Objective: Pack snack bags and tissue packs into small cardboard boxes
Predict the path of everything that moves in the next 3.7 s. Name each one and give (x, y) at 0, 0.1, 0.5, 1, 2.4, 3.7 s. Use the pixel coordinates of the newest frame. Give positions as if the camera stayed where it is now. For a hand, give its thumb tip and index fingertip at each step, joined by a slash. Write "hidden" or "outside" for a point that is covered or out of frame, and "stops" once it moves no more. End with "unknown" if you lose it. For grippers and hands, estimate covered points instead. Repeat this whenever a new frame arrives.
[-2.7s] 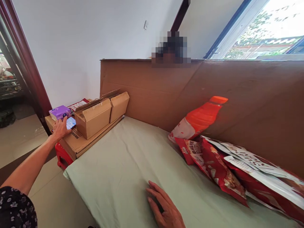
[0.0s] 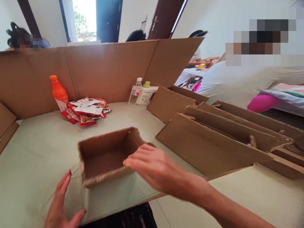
small cardboard box: (110, 157) (103, 174) (107, 165) (92, 150) (89, 146) (81, 142)
red snack bag: (86, 119) (86, 119) (86, 119) (86, 119) (104, 124) (140, 164)
left hand: (78, 206)/(69, 178) (85, 206)/(65, 169) (86, 197)/(73, 158) (77, 170)/(74, 158) (70, 165)/(67, 156) (104, 199)/(99, 179)
right hand: (135, 161)/(125, 165) (130, 188)/(118, 189) (149, 156)/(137, 152) (115, 147)/(110, 151) (116, 125)/(114, 128) (145, 164)/(155, 165)

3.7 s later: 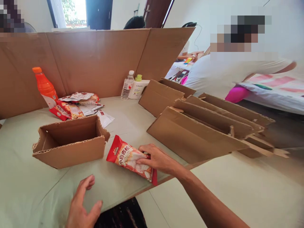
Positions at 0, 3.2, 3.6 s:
small cardboard box: (71, 142) hidden (79, 153)
red snack bag: (132, 160) (79, 158) (84, 157)
white Super Meal packet: (105, 119) (99, 121) (109, 127)
right hand: (137, 159)/(146, 159) (100, 124)/(93, 119) (107, 128)/(106, 124)

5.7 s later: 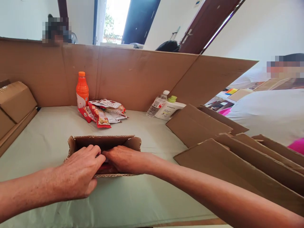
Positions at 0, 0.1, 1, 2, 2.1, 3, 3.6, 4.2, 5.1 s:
red snack bag: (105, 168) (110, 170) (115, 168) (114, 163) (114, 163) (114, 162) (114, 160) (108, 162) (102, 157)
white Super Meal packet: hidden (108, 161) (113, 156) hidden hidden hidden hidden hidden (105, 153)
white Super Meal packet: (115, 113) (115, 113) (118, 89) (108, 156) (106, 156) hidden hidden hidden (104, 151)
white Super Meal packet: (105, 103) (105, 103) (105, 103) (105, 103) (105, 103) (100, 99) (112, 141) (97, 151) (103, 147)
left hand: (89, 178)/(99, 168) (90, 180)/(99, 169) (97, 171)/(103, 166) (93, 173)/(103, 163) (92, 173)/(100, 170) unknown
right hand: (104, 170)/(108, 165) (111, 166)/(111, 165) (126, 96)/(124, 99) (121, 159)/(111, 161) (121, 154)/(113, 157) (105, 102)/(104, 102) (133, 132)/(119, 134) (116, 153)/(110, 154) (142, 142)/(133, 136)

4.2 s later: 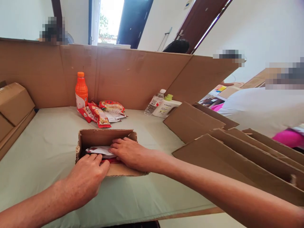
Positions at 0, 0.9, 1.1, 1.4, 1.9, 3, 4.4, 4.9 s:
small cardboard box: (108, 153) (110, 151) (110, 151) (111, 151) (112, 151) (104, 162) (35, 109) hidden
red snack bag: (112, 161) (107, 156) (107, 156) hidden hidden hidden hidden hidden
white Super Meal packet: (101, 151) (106, 146) (106, 146) (106, 146) hidden hidden hidden hidden
left hand: (95, 173)/(105, 167) (83, 165)/(91, 155) (86, 163)/(90, 154) (88, 155)/(93, 152) (87, 152)/(88, 139) (77, 191)/(85, 161) (37, 118)/(29, 109) unknown
right hand: (119, 152)/(114, 154) (147, 140)/(137, 135) (144, 155)/(137, 140) (134, 160)/(129, 144) (134, 141)/(131, 125) (126, 165)/(120, 151) (68, 142)/(63, 129) (198, 140)/(199, 126)

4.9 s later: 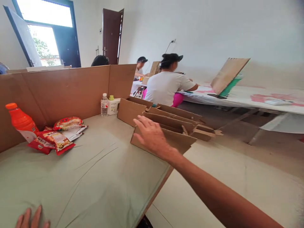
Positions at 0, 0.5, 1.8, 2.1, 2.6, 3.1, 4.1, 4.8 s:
cardboard box with long flaps: (162, 138) (127, 155) (77, 226) (81, 218) (80, 204) (73, 227) outside outside
red snack bag: (58, 141) (58, 141) (58, 141) (58, 141) (59, 148) (63, 160) (78, 210) (83, 225)
right hand: (136, 134)/(132, 123) (133, 152)/(133, 155) (90, 210)/(83, 214) (113, 182)/(105, 181) (51, 156)/(55, 151) unknown

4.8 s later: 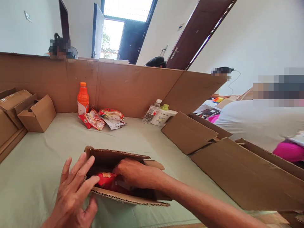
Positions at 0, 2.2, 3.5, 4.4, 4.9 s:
cardboard box with long flaps: (123, 177) (119, 179) (117, 179) (120, 177) (123, 175)
red snack bag: (108, 182) (119, 179) (118, 183) (115, 181) (115, 181)
red and white snack bag: (96, 120) (167, 153) (102, 167) (115, 166) (115, 166)
left hand: (87, 188)/(100, 182) (90, 204)/(107, 186) (87, 197)/(108, 185) (82, 193)/(98, 186) (86, 185)/(91, 179)
right hand: (122, 177)/(118, 181) (165, 156)/(152, 147) (107, 164)/(105, 166) (140, 166)/(131, 168) (149, 158)/(135, 152)

